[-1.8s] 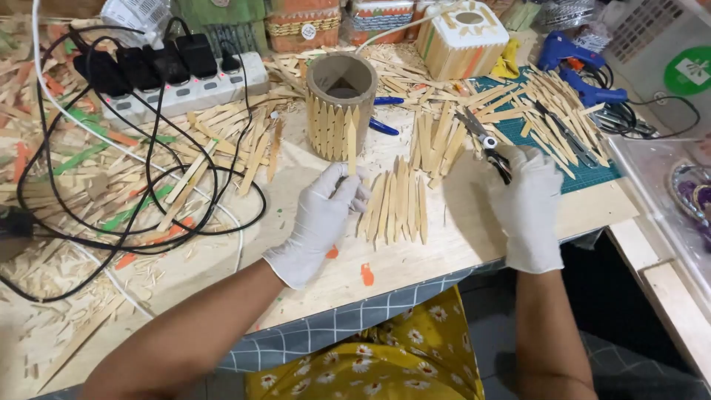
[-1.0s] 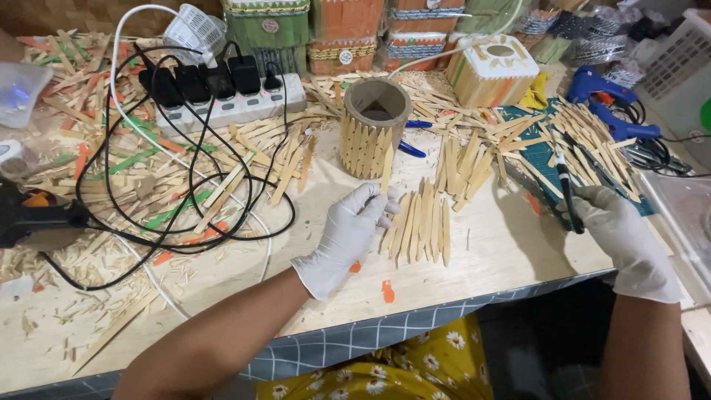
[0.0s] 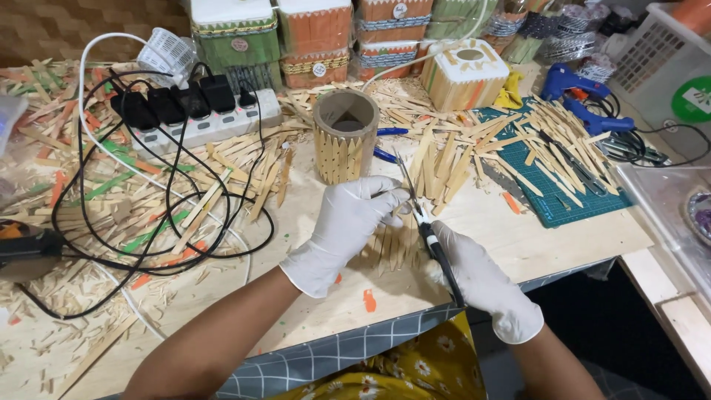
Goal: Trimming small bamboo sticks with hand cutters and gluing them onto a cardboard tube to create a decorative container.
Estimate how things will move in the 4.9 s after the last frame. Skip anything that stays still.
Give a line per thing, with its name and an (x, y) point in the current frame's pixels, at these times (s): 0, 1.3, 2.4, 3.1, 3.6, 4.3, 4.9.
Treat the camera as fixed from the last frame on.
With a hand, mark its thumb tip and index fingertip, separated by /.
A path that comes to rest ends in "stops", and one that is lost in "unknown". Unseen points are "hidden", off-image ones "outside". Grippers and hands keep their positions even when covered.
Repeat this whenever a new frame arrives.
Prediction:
black-and-white scissors: (422, 218) (427, 231) (423, 233) (423, 235) (423, 236) (431, 236) (432, 235)
flat bamboo stick: (409, 203) (416, 214) (411, 223) (411, 223) (409, 219) (419, 220) (419, 219)
left hand: (407, 193)/(409, 193) (416, 209)/(416, 215) (409, 213)/(411, 228) (410, 215)/(412, 226) (405, 212)/(401, 224) (416, 219)/(420, 219) (416, 220)/(418, 225)
right hand: (414, 263)/(425, 251) (411, 273)/(416, 256) (427, 283)/(418, 268) (425, 282)/(420, 272) (417, 284)/(418, 242) (438, 291)/(410, 241) (433, 288)/(416, 253)

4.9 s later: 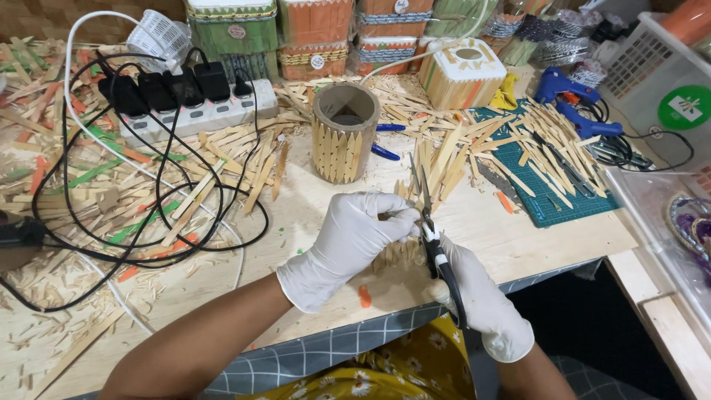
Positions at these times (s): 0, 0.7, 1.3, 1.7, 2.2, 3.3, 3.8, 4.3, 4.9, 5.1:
black-and-white scissors: (430, 231) (426, 226) (426, 229) (451, 220) (431, 219) stops
flat bamboo stick: (419, 214) (416, 214) (414, 200) (430, 200) (417, 200) (422, 197) stops
left hand: (415, 216)/(417, 220) (413, 212)/(416, 213) (417, 206)/(403, 218) (417, 208)/(415, 218) (411, 196)/(412, 215) (420, 203)/(418, 207) (420, 206)/(422, 205) (423, 210)/(423, 201) stops
right hand: (432, 284)/(412, 249) (421, 276)/(413, 260) (423, 276)/(421, 269) (439, 277)/(441, 236) (422, 277)/(433, 254) (426, 271)/(416, 240) (442, 271)/(418, 241) (438, 269)/(425, 247) (428, 272)/(430, 256) (429, 276)/(428, 256)

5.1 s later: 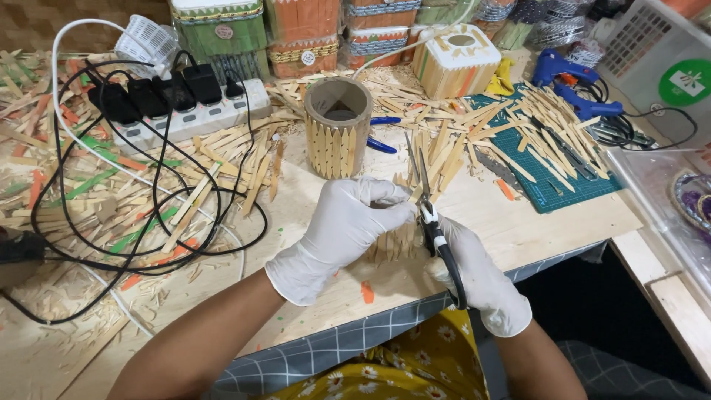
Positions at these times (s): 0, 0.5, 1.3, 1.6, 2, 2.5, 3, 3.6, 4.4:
flat bamboo stick: (416, 196) (418, 197) (422, 188) (419, 192) (417, 190) (415, 191) (415, 181) (418, 191) (420, 190)
left hand: (413, 206)/(411, 197) (415, 207)/(413, 198) (414, 196)/(413, 196) (416, 199)/(414, 204) (415, 196)/(413, 200) (413, 195)/(413, 197) (405, 192)/(407, 191) (412, 212)/(422, 203) (417, 197)/(419, 203)

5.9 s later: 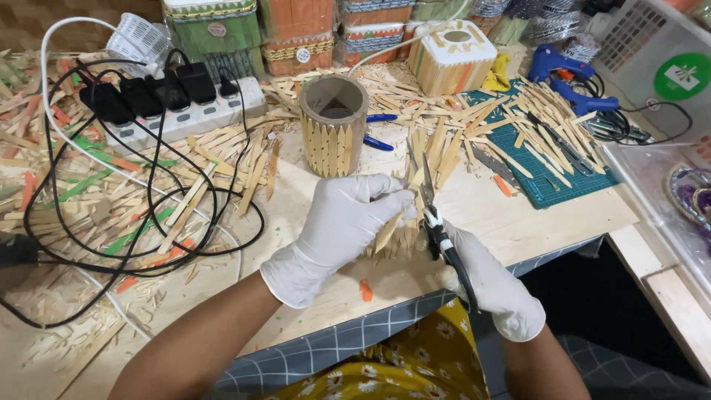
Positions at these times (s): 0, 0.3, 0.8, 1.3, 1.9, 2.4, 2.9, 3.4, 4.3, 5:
black-and-white scissors: (432, 218) (431, 215) (430, 216) (428, 215) (523, 188) (498, 201) (492, 201) (451, 239) (437, 230) (430, 215)
flat bamboo stick: (393, 226) (395, 230) (394, 231) (394, 231) (418, 217) (426, 222) (421, 196) (420, 198) (428, 203) (429, 175)
left hand: (409, 193)/(415, 195) (408, 199)/(413, 192) (404, 200)/(410, 188) (401, 202)/(409, 188) (395, 217)/(406, 216) (426, 199)/(433, 176) (420, 217)/(416, 211) (419, 211)/(419, 215) (421, 217)/(424, 218) (415, 199)/(410, 195)
right hand: (435, 270)/(409, 238) (430, 276)/(423, 246) (433, 273)/(429, 251) (428, 276)/(426, 256) (436, 228)/(450, 219) (433, 231)/(450, 219) (424, 215)/(438, 215) (447, 285)/(409, 261) (423, 278)/(425, 269) (414, 257)/(427, 249)

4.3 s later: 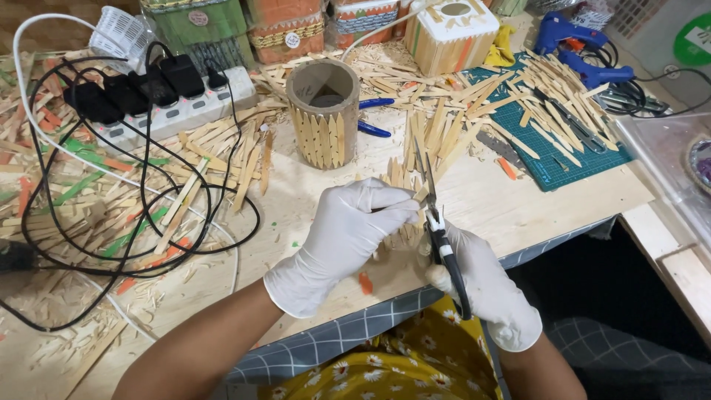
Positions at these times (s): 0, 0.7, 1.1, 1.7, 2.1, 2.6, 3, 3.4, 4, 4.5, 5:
black-and-white scissors: (434, 220) (426, 205) (421, 205) (419, 207) (419, 206) (430, 211) (429, 209) (428, 209) (427, 210) (440, 207) (431, 203)
flat bamboo stick: (421, 193) (422, 164) (411, 170) (409, 171) (409, 171) (418, 172) (422, 172) (420, 171) (419, 172) (418, 146) (405, 174)
left hand: (414, 208)/(418, 210) (408, 190)/(403, 186) (402, 191)/(400, 198) (403, 191)/(401, 197) (401, 187)/(400, 194) (408, 195)/(409, 202) (408, 199)/(410, 198) (408, 197)/(410, 201) (408, 196)/(408, 201) (397, 180)/(398, 186) (393, 204)/(394, 204)
right hand: (419, 271)/(423, 260) (409, 251)/(424, 240) (405, 250)/(419, 242) (403, 258)/(415, 248) (400, 261)/(415, 252) (420, 267)/(424, 248) (421, 265)/(426, 246) (419, 265)/(428, 245) (412, 264)/(424, 251) (429, 265)/(431, 246) (419, 247)/(431, 234)

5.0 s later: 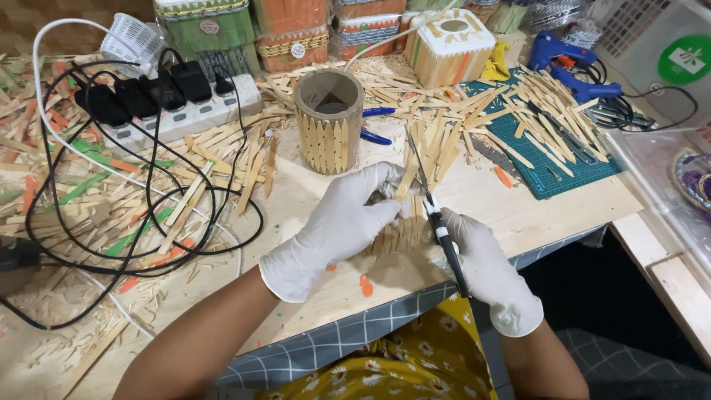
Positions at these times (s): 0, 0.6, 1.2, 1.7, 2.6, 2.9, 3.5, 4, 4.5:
flat bamboo stick: (408, 178) (406, 178) (409, 181) (408, 183) (407, 182) (404, 181) (414, 185) (414, 188) (413, 193)
left hand: (395, 206)/(397, 206) (398, 188)/(401, 197) (410, 195)/(409, 208) (410, 193)/(409, 207) (404, 188)/(402, 193) (401, 184)/(400, 192) (409, 191)/(410, 195) (406, 196)/(408, 199) (406, 200)/(409, 204)
right hand: (420, 249)/(430, 238) (416, 251)/(429, 240) (410, 254)/(420, 237) (413, 260)/(426, 245) (411, 264)/(424, 254) (415, 260)/(431, 245) (427, 275)/(418, 259) (427, 281)/(421, 259) (419, 276)/(425, 256)

